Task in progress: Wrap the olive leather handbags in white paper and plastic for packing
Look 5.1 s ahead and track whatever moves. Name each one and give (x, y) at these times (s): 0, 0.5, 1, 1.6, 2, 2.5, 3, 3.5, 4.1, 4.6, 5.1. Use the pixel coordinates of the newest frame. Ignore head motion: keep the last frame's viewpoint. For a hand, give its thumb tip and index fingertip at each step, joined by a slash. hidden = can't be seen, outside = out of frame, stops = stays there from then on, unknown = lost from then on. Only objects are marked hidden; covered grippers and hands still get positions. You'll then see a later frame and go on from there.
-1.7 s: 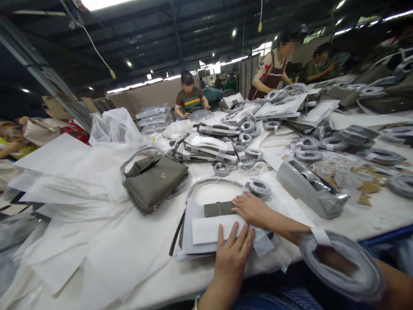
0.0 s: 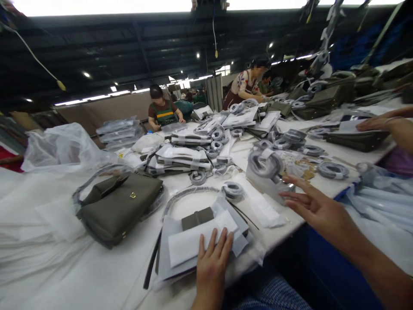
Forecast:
coiled strap in plastic: hidden hidden hidden hidden hidden (274, 228) (293, 239) (269, 164) hidden hidden hidden
clear plastic wrapping strip: (249, 250) (243, 256) (250, 256) (247, 254) (252, 269) (255, 276) (258, 274) (258, 274) (253, 269) (252, 270) (250, 274)
right hand: (287, 208)/(281, 186) (244, 248)/(233, 246) (270, 261)/(257, 249) (260, 261)/(249, 260) (267, 287)/(255, 287) (266, 275)/(248, 272) (279, 243)/(281, 227) (256, 174)/(262, 151) (254, 252)/(241, 249) (260, 267)/(245, 267) (271, 288)/(256, 292)

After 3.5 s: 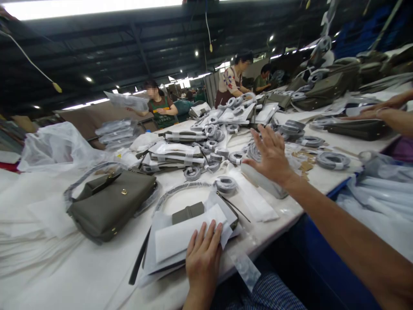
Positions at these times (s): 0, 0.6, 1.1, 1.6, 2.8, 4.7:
clear plastic wrapping strip: (244, 265) (239, 261) (241, 262) (238, 267) (221, 226) (218, 219)
left hand: (217, 240)/(222, 225) (219, 240)/(221, 225) (217, 241)/(222, 226) (219, 241)/(224, 227) (216, 241)/(219, 235) (212, 243)/(220, 228)
right hand: (243, 163)/(249, 138) (241, 244)/(227, 241) (249, 260)/(233, 259) (258, 281)/(241, 284) (214, 219)/(215, 218) (295, 166)/(298, 174)

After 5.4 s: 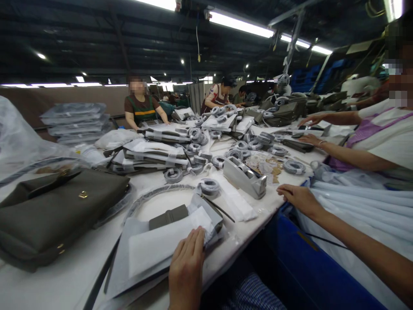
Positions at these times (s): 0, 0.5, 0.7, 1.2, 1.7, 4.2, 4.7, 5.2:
clear plastic wrapping strip: (203, 222) (204, 223) (202, 222) (203, 225) (205, 224) hidden hidden (200, 231)
piece of clear tape: (276, 194) (239, 210) (220, 219) (200, 221) (199, 223) hidden hidden hidden

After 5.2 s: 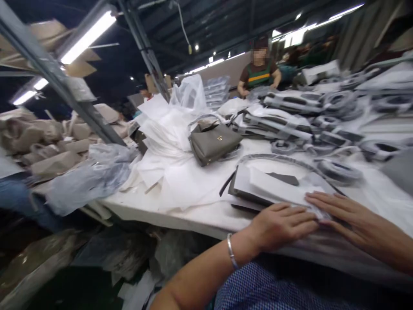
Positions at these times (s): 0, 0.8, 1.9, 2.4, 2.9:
olive handbag wrapped in white paper: (277, 188) (280, 189) (270, 176) stops
folded white foam sheet: (283, 190) (281, 193) (268, 172) stops
clear plastic wrapping strip: (319, 205) (324, 200) (300, 162) stops
clear plastic wrapping strip: hidden hidden (403, 212) (402, 218) outside
left hand: (307, 230)/(321, 226) (248, 204)/(259, 194) (242, 197)/(248, 183) stops
right hand: (322, 221)/(309, 201) (297, 229)/(292, 228) (410, 212)/(399, 204) outside/(405, 201) outside

